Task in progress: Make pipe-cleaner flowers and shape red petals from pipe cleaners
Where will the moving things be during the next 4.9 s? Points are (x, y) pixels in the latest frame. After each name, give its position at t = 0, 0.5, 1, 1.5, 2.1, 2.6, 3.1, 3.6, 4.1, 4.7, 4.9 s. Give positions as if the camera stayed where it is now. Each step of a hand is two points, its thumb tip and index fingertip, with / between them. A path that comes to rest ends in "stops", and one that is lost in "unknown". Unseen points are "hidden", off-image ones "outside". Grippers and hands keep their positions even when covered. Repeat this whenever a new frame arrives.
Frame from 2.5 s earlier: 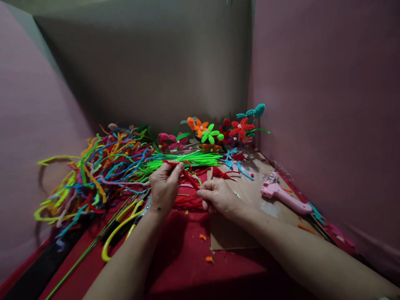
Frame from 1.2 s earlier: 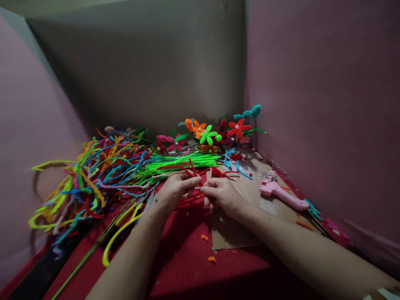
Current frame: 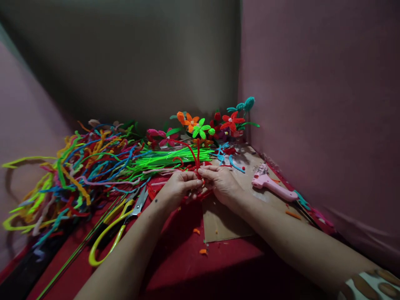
red pipe cleaner: (198, 165) (200, 166) (205, 162) (202, 163) (193, 170) (190, 175) (188, 179) (191, 176) (196, 172) (194, 179) (193, 181)
left hand: (204, 182)/(200, 190) (204, 184)/(197, 191) (206, 182)/(203, 187) (198, 178)/(193, 182) (194, 173)/(192, 175) (193, 179)/(195, 183) (193, 184)/(182, 188) (191, 180)/(192, 180) (197, 178)/(190, 184) (195, 183)/(189, 189) (195, 184)/(188, 191)
right hand: (198, 172)/(201, 174) (199, 170)/(204, 173) (202, 166)/(205, 172) (199, 169)/(203, 173) (196, 179)/(199, 184) (196, 185)/(200, 188) (198, 186)/(197, 192) (196, 182)/(199, 186) (199, 182)/(202, 188) (200, 184)/(197, 190) (198, 186)/(194, 190)

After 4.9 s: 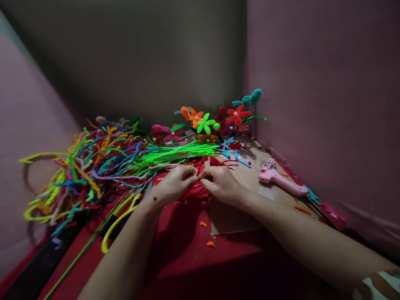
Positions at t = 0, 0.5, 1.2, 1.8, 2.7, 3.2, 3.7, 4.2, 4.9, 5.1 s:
red pipe cleaner: (199, 175) (200, 176) (200, 179) (204, 177) (204, 177) (203, 179) (202, 182) (201, 185) (201, 183) (205, 173)
left hand: (201, 178)/(194, 185) (200, 175)/(195, 182) (202, 167)/(198, 172) (197, 166)/(196, 170) (204, 168)/(203, 174) (205, 169)/(202, 176) (205, 169)/(197, 178) (205, 172)/(198, 180) (202, 167)/(200, 171) (201, 170)/(202, 167)
right hand: (204, 179)/(200, 183) (202, 175)/(204, 185) (199, 172)/(200, 181) (201, 178)/(202, 183) (200, 180)/(200, 188) (199, 183)/(200, 186) (199, 180)/(200, 185) (201, 185)/(206, 191) (201, 180)/(206, 181) (206, 167)/(210, 166)

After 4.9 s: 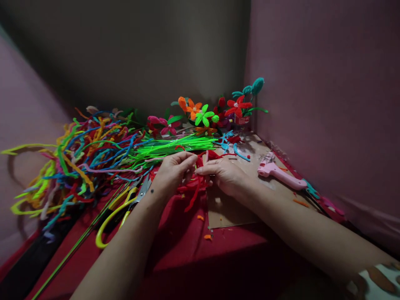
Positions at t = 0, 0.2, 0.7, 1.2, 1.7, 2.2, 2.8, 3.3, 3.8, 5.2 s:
red pipe cleaner: (198, 177) (203, 167) (214, 168) (213, 162) (210, 158) (206, 159) (202, 161) (200, 161) (202, 158) (203, 159)
left hand: (199, 160)/(197, 164) (199, 164)/(200, 160) (208, 179)/(217, 168) (211, 183)/(224, 173) (219, 185)/(227, 183) (204, 166)/(207, 166) (197, 163)/(199, 164) (198, 168)/(195, 162) (201, 165)/(195, 157) (202, 167)/(206, 170)
right hand: (198, 173)/(203, 174) (204, 160)/(208, 160) (206, 159)/(211, 159) (208, 157)/(213, 155) (206, 157)/(212, 159) (204, 165)/(207, 162) (206, 164)/(207, 167) (201, 165)/(201, 169) (207, 159)/(206, 164) (205, 162)/(206, 167)

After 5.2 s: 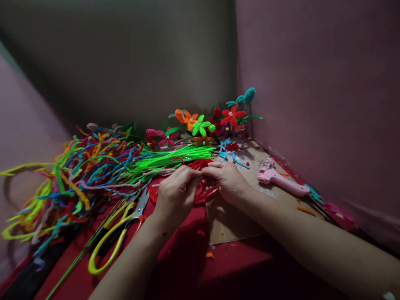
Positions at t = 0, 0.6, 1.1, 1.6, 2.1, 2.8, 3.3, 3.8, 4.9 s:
left hand: (200, 178)/(203, 180) (200, 177)/(192, 165) (202, 180)/(203, 168) (204, 185)/(203, 167) (202, 175)/(200, 176) (204, 179)/(201, 180) (202, 181)/(199, 189) (201, 179)/(199, 186) (195, 173)/(191, 177)
right hand: (203, 172)/(203, 177) (198, 174)/(199, 179) (201, 169)/(200, 169) (203, 167)/(205, 167) (201, 172)/(205, 172) (205, 163)/(206, 169) (204, 170)/(206, 175) (199, 175)/(205, 174) (195, 182)/(200, 178)

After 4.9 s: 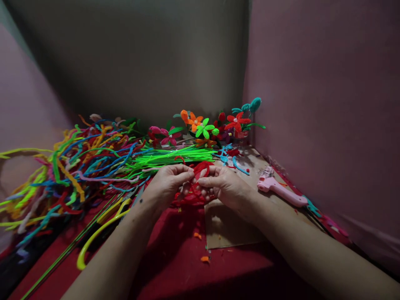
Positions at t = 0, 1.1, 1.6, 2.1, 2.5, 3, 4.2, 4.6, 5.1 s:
red pipe cleaner: (199, 173) (203, 169) (202, 170) (204, 169) (204, 170) (204, 172) (209, 181) stops
left hand: (198, 174)/(193, 178) (202, 178)/(197, 178) (201, 180)/(197, 180) (203, 179)/(199, 180) (204, 180)/(199, 180) (202, 181)/(200, 181) (209, 183)/(206, 185) (204, 189)/(202, 192) (207, 179)/(204, 184)
right hand: (199, 183)/(203, 180) (203, 172)/(210, 170) (203, 173)/(208, 170) (205, 173)/(210, 169) (205, 173)/(210, 168) (203, 176)/(207, 171) (207, 166)/(207, 172) stops

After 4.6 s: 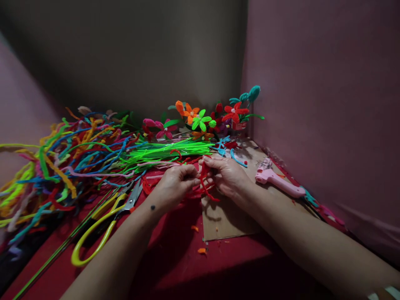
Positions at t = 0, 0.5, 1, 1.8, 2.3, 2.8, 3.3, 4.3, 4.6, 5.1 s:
red pipe cleaner: (204, 175) (204, 174) (204, 174) (195, 175) (194, 174) (195, 173) (196, 173) (198, 170) (196, 170) (197, 167)
left hand: (201, 183)/(198, 185) (203, 172)/(200, 177) (205, 178)/(199, 184) (196, 176)/(192, 180) (194, 173)/(190, 179) (196, 176)/(192, 183) (197, 176)/(189, 183) (198, 171)/(194, 182) (198, 171)/(196, 178) (196, 169)/(194, 176)
right hand: (203, 159)/(206, 164) (202, 160)/(205, 165) (203, 159)/(209, 166) (199, 163)/(203, 169) (199, 160)/(200, 166) (199, 161)/(201, 168) (202, 161)/(201, 165) (200, 161)/(202, 169) (199, 163)/(199, 168) (196, 167)/(194, 164)

